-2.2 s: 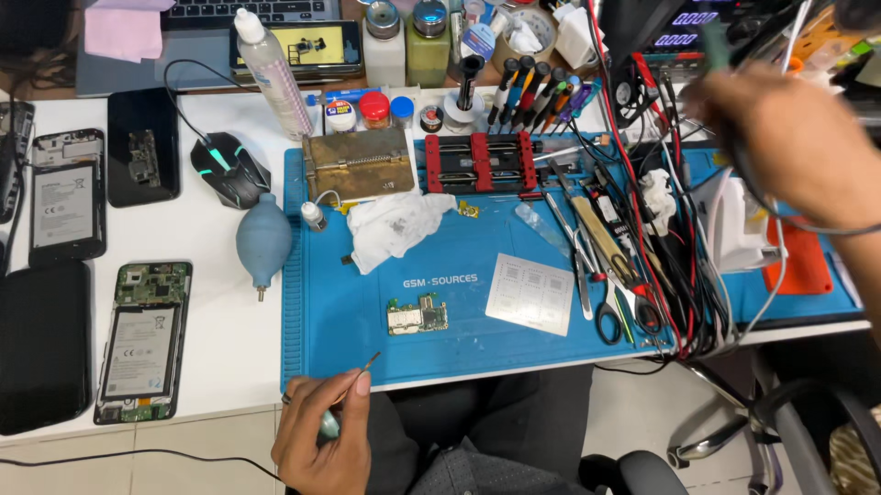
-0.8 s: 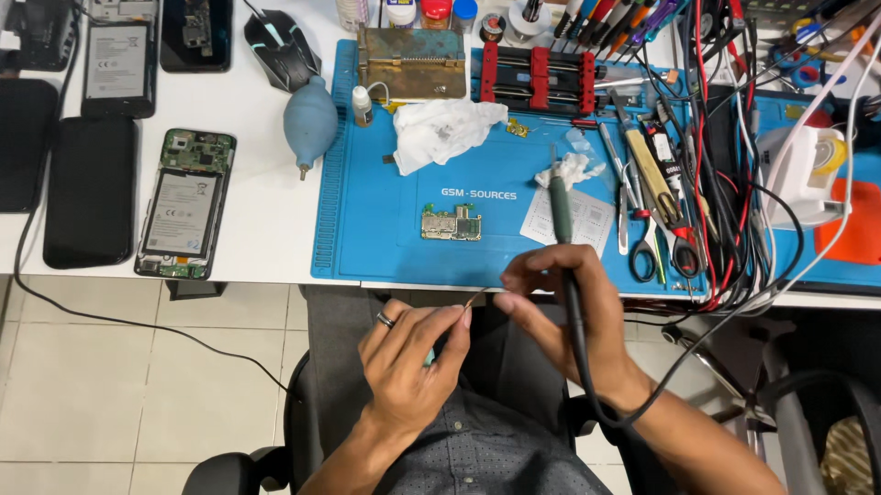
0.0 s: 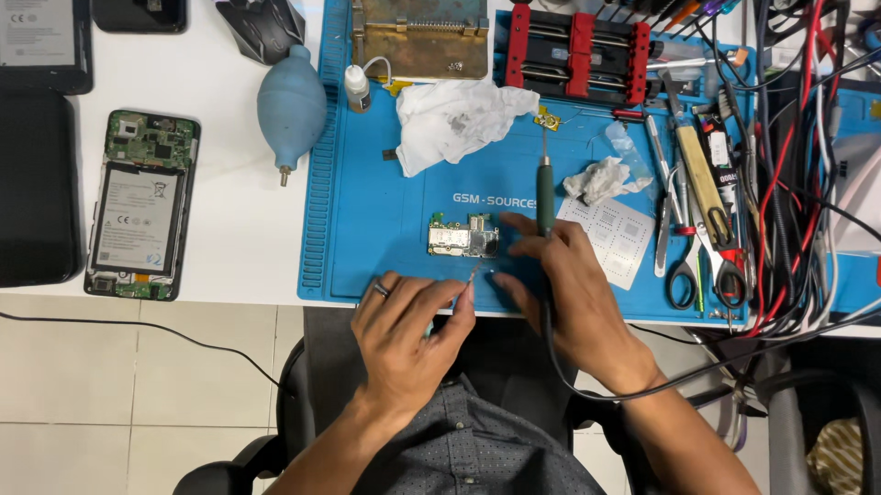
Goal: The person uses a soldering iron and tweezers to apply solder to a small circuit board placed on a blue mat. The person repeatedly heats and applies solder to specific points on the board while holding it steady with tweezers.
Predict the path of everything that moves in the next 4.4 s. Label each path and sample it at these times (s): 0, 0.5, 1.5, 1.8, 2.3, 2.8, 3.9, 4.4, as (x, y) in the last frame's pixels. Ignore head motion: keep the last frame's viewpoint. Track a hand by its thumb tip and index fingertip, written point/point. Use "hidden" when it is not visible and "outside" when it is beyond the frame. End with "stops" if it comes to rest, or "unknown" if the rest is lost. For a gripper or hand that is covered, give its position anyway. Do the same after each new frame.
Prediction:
green-handled soldering iron: (545, 231) (546, 232) (529, 298) stops
left hand: (467, 277)/(461, 292) (458, 241)/(453, 250) (479, 247)/(479, 258) stops
right hand: (501, 280)/(515, 254) (494, 266)/(506, 245) (522, 304)/(532, 292) (522, 306)/(532, 293) (520, 302)/(529, 288) (524, 299)/(531, 288) (517, 299)/(527, 288) (517, 301)/(527, 288)

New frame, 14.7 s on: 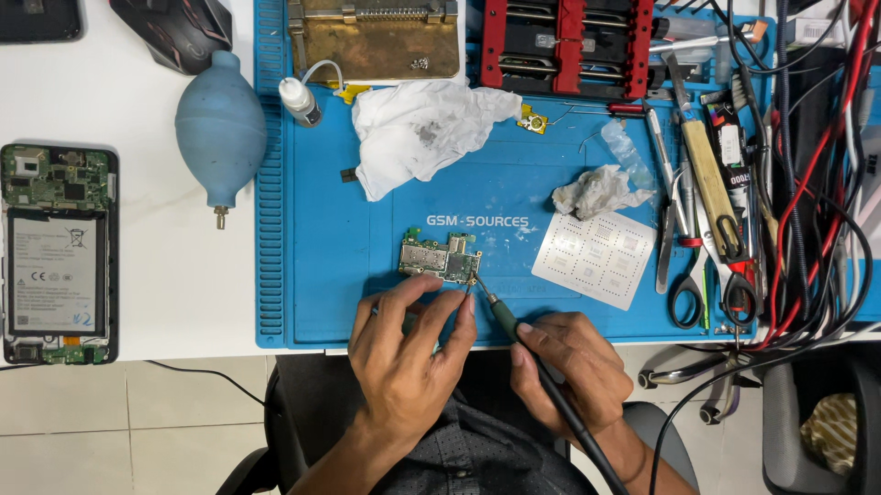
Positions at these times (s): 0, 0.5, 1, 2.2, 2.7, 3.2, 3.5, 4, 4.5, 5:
green-handled soldering iron: (523, 342) (525, 341) (525, 339) (525, 339) (519, 342) (519, 337) (519, 343) (521, 284) (492, 279) (445, 260)
teal spool of solder wick: (436, 348) (436, 346) (437, 346) (435, 345) (435, 345) (432, 345) (429, 346) (363, 429) (305, 467) (350, 476)
left hand: (471, 295)/(462, 298) (469, 295)/(460, 299) (471, 293)/(462, 296) (470, 295)/(458, 294) (469, 295)/(460, 294) (464, 294)/(455, 293) (463, 297)/(452, 299) (404, 383)/(399, 379) (338, 414)/(337, 422) (392, 421)/(386, 420)
right hand: (514, 347)/(525, 332) (515, 344)/(525, 330) (516, 344)/(525, 327) (515, 344)/(525, 328) (509, 346)/(521, 329) (509, 341)/(518, 324) (511, 346)/(520, 333) (508, 305)/(486, 288) (483, 303)/(470, 284) (469, 323)/(423, 271)

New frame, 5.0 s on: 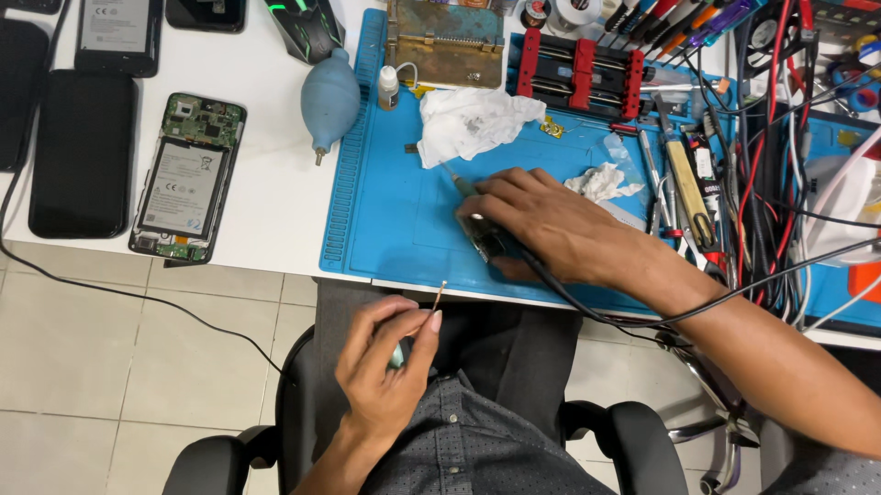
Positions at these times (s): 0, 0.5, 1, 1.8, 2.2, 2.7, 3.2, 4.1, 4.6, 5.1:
green-handled soldering iron: (483, 213) (514, 203) (719, 269) (749, 350) (537, 304) (517, 292) (512, 292) (495, 270) (666, 257) (724, 246)
teal spool of solder wick: (396, 355) (426, 346) (416, 336) (419, 353) (396, 356) (391, 341) (390, 337) (375, 307) (371, 315) (438, 306)
small circuit board: (478, 235) (489, 223) (494, 211) stops
black-handled scissors: (684, 237) (684, 237) (687, 242) (691, 350) (508, 321) (480, 303) (475, 300) (461, 280) (624, 242) (664, 231)
left hand: (434, 316)/(429, 316) (464, 311)/(459, 309) (454, 303)/(450, 297) (463, 322)/(460, 325) (441, 311)/(434, 320) (438, 298)/(427, 304) (435, 300)/(424, 303) (409, 272)/(405, 279) (412, 275)/(407, 269) (469, 272)/(466, 278)
right hand: (495, 269)/(465, 219) (490, 252)/(493, 203) (675, 283)/(701, 260) (704, 418)/(725, 365) (533, 398)/(532, 315) (503, 366)/(513, 304) (493, 363)/(506, 303) (465, 323)/(480, 281) (622, 278)/(652, 256) (678, 257)/(695, 239)

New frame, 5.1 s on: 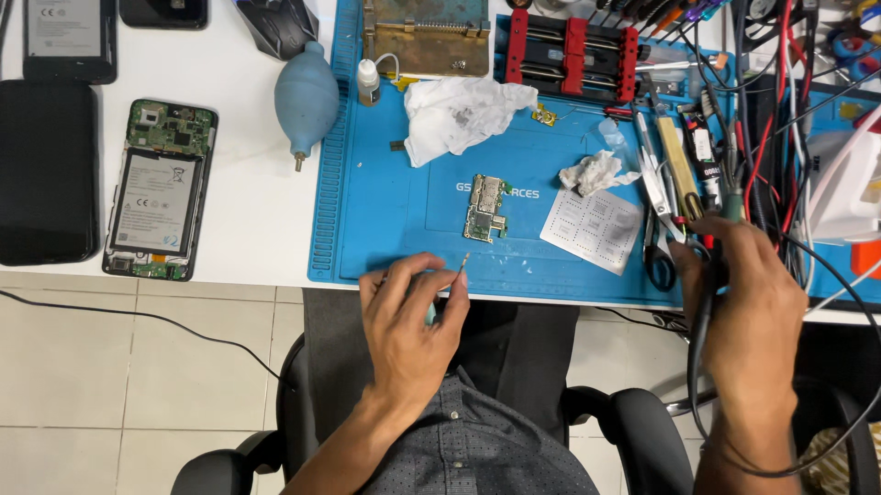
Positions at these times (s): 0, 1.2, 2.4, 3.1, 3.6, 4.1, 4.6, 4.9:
green-handled soldering iron: (727, 234) (520, 286) stops
teal spool of solder wick: (431, 313) hidden hidden hidden hidden (454, 284) stops
black-handled scissors: (663, 220) (645, 199) stops
left hand: (461, 275)/(458, 282) (476, 233)/(475, 250) (479, 245)/(474, 251) stops
right hand: (679, 247)/(696, 227) (509, 297)/(518, 276) (511, 293)/(518, 275) (513, 293)/(521, 274) (514, 294)/(519, 276) (511, 289)/(517, 271) stops

